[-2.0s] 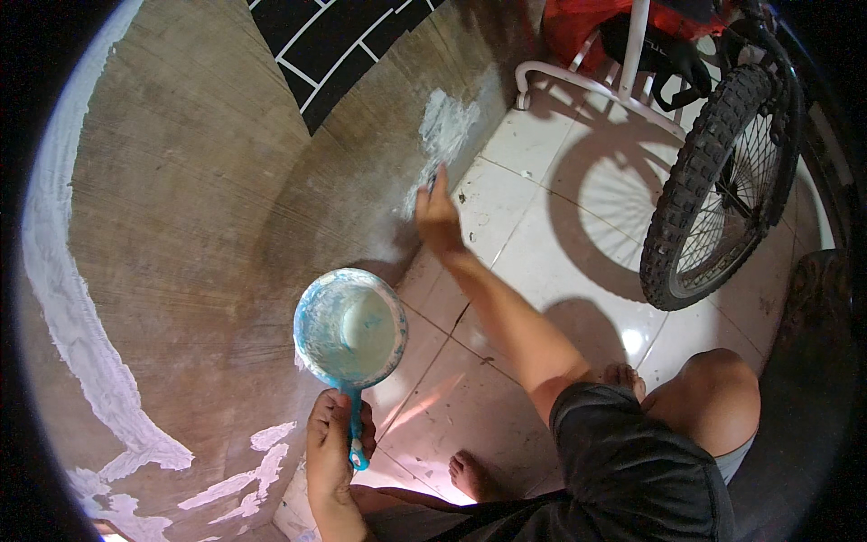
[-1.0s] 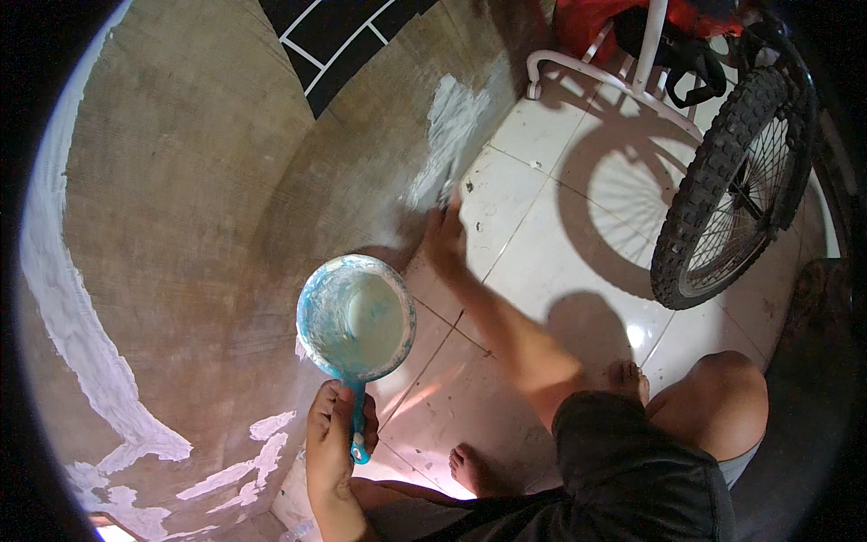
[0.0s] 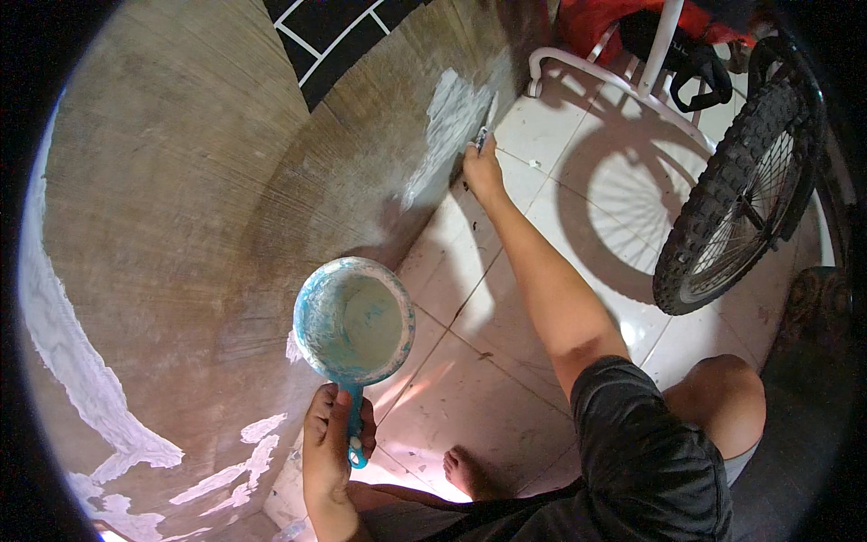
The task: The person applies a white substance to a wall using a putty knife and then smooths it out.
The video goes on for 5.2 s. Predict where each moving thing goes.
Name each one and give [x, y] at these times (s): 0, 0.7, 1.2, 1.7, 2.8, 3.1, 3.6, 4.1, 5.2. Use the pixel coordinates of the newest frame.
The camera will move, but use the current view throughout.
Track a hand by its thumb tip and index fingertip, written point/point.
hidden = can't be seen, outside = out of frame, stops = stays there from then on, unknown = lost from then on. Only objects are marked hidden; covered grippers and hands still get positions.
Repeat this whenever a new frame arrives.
blue plastic dipper with putty: [354, 325] [364, 317] [354, 326] [353, 324] [330, 340] [327, 340] [316, 344] stops
metal putty knife: [486, 127] [497, 120] [468, 154] [421, 203] [424, 191] [383, 247] [384, 248] [412, 219] [467, 177]
left hand: [339, 390]/[355, 396] [344, 379]/[362, 390] [344, 385]/[360, 393] [338, 390]/[353, 395] [319, 408]/[340, 413] [313, 410]/[335, 414] [307, 414]/[329, 415] [304, 420]/[326, 420] [321, 411]/[327, 415]
right hand: [468, 144]/[494, 132] [475, 137]/[499, 129] [457, 169]/[477, 152] [404, 227]/[430, 201] [402, 215]/[432, 193] [365, 292]/[388, 256] [367, 277]/[391, 249] [384, 242]/[412, 222] [450, 216]/[462, 201]

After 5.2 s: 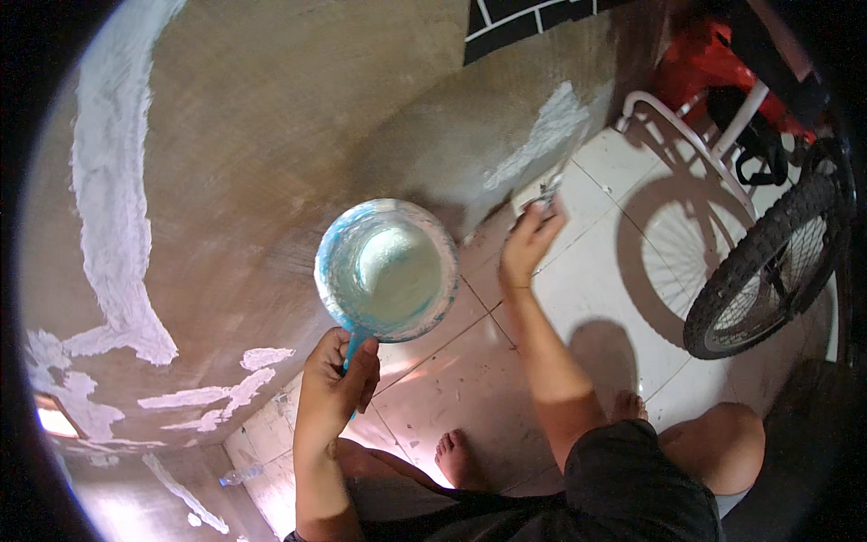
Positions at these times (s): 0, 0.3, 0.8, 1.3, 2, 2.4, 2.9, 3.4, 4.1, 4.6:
blue plastic dipper with putty: [386, 274] [390, 271] [397, 275] [388, 277] [395, 271] [396, 271] [397, 272] [397, 272] [428, 275] [451, 280]
metal putty knife: [557, 178] [581, 83] [421, 273] [416, 272] [413, 287] [410, 292] [434, 256] [503, 186] [607, 149] [601, 122]
left hand: [372, 341]/[372, 349] [381, 338]/[374, 344] [385, 340]/[371, 342] [382, 344]/[364, 342] [384, 340]/[365, 339] [384, 340]/[368, 342] [386, 338]/[372, 336] [383, 333]/[379, 342] [407, 330]/[401, 336] [428, 327]/[421, 333]
right hand: [533, 205]/[545, 197] [606, 157]/[610, 138] [472, 285]/[460, 263] [449, 276]/[446, 259] [443, 291]/[446, 283] [436, 283]/[442, 277] [487, 229]/[480, 247] [559, 187]/[538, 196] [611, 168]/[602, 162] [592, 134]/[602, 128]

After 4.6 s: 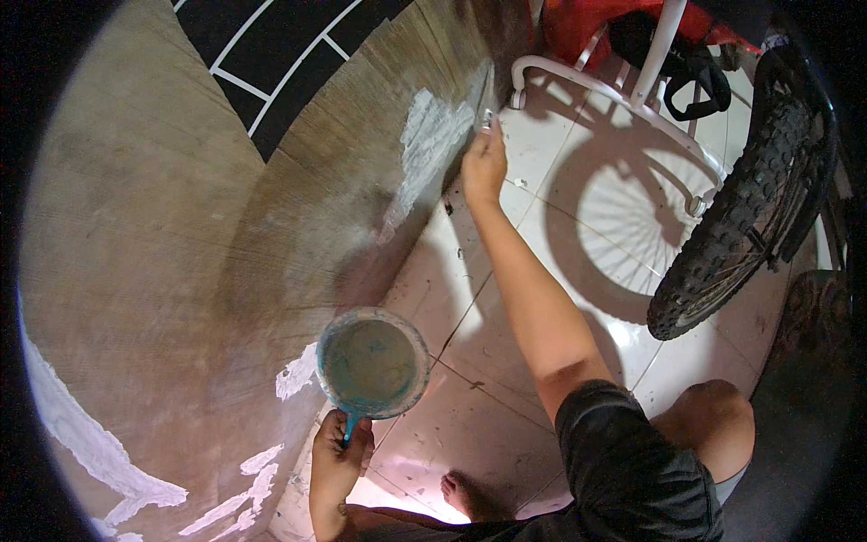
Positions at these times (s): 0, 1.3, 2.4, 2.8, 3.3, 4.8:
metal putty knife: [488, 111] [480, 108] [452, 107] [476, 92] [472, 122] [465, 163]
right hand: [481, 130]/[493, 117] [467, 124]/[481, 114] [436, 130]/[457, 113] [463, 110]/[484, 98] [458, 144]/[475, 128] [449, 186]/[465, 172]

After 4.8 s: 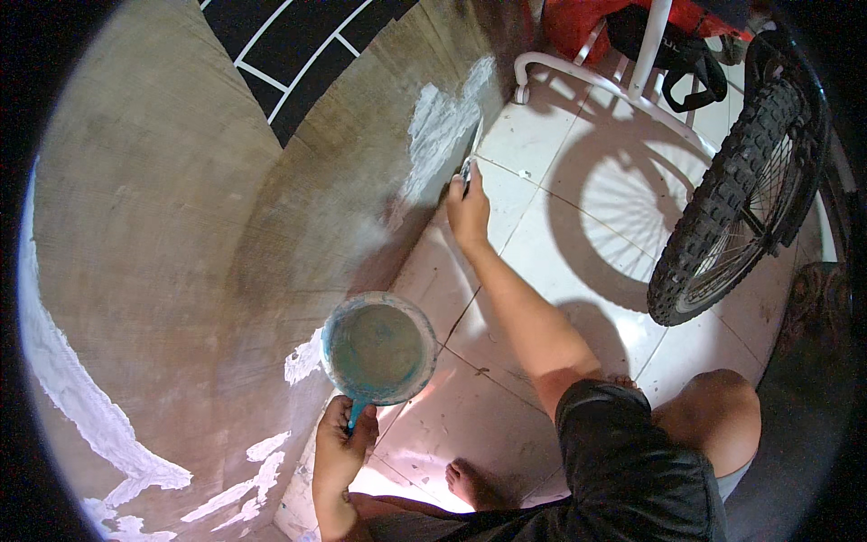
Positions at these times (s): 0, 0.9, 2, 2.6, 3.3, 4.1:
blue plastic dipper with putty: [378, 351] [309, 386] [275, 399] [291, 383] [323, 379] [310, 375]
metal putty knife: [471, 154] [413, 227] [409, 250] [277, 279] [330, 401] [351, 324]
left hand: [370, 406]/[366, 415] [313, 450]/[323, 446] [296, 465]/[300, 452] [316, 445]/[313, 437] [340, 443]/[327, 435] [325, 439]/[324, 436]
right hand: [456, 176]/[472, 163] [394, 254]/[415, 234] [391, 275]/[408, 259] [378, 325]/[355, 296] [354, 402]/[349, 388] [377, 266]/[378, 283]

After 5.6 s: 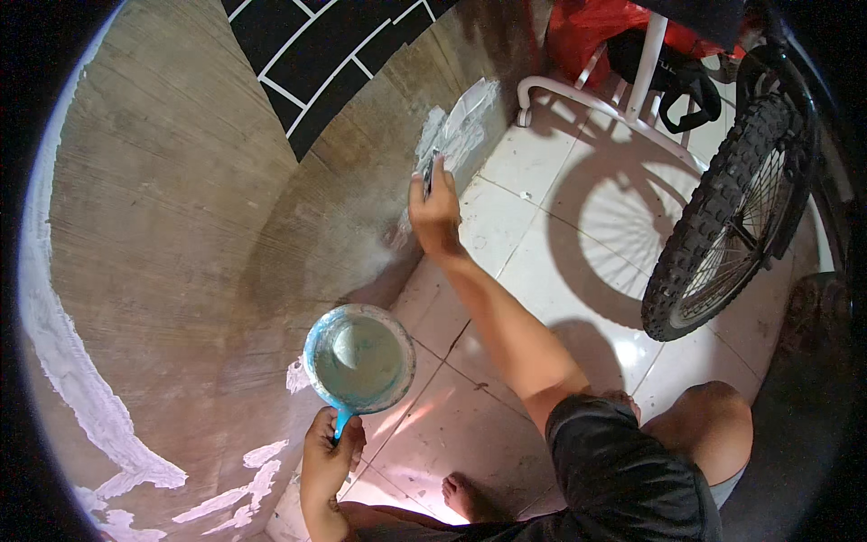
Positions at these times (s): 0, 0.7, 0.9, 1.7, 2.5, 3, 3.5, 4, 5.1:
blue plastic dipper with putty: [359, 362] [364, 362] [369, 360] [373, 360] [371, 359] [380, 354] [383, 356] [383, 356] [381, 365]
metal putty knife: [442, 142] [449, 161] [486, 122] [462, 144] [479, 134] [487, 148] [478, 165] [452, 181] [478, 150]
right hand: [422, 172]/[444, 152] [438, 189]/[460, 169] [466, 145]/[489, 131] [446, 166]/[467, 149] [464, 153]/[482, 140] [467, 166]/[488, 155] [459, 183]/[474, 169] [440, 201]/[460, 182] [465, 166]/[483, 155]

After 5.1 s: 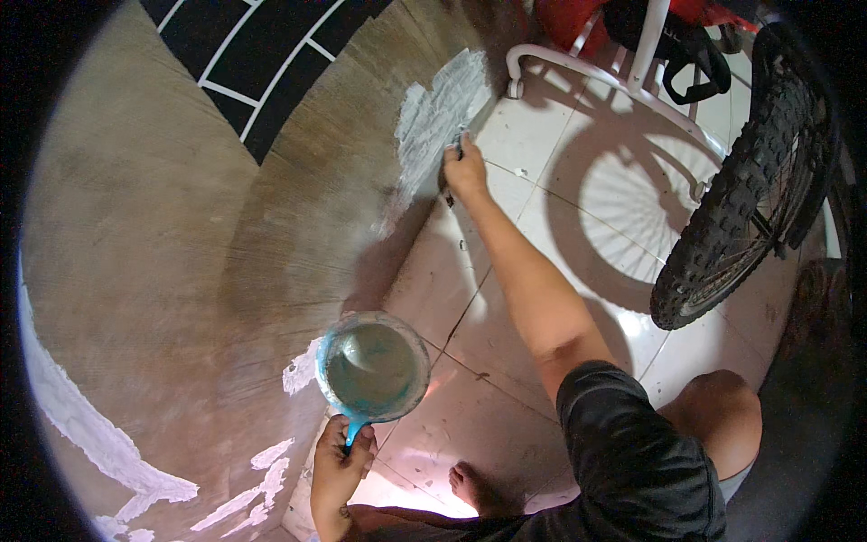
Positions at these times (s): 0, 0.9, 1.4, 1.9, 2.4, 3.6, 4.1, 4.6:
blue plastic dipper with putty: [373, 369] [381, 357] [381, 360] [360, 378] [306, 411] [282, 436] [290, 436] [293, 437]
metal putty knife: [462, 127] [454, 163] [444, 175] [436, 188] [447, 167] [364, 287] [405, 260] [378, 251]
left hand: [369, 428]/[366, 427] [374, 417]/[371, 420] [372, 424]/[368, 425] [361, 443]/[358, 437] [325, 482]/[328, 468] [303, 508]/[305, 489] [308, 507]/[308, 487] [309, 507]/[313, 489]
right hand: [449, 146]/[468, 133] [452, 185]/[461, 166] [427, 203]/[439, 183] [423, 216]/[436, 198] [434, 193]/[444, 182] [350, 332]/[355, 306] [401, 274]/[395, 276] [365, 269]/[370, 272]

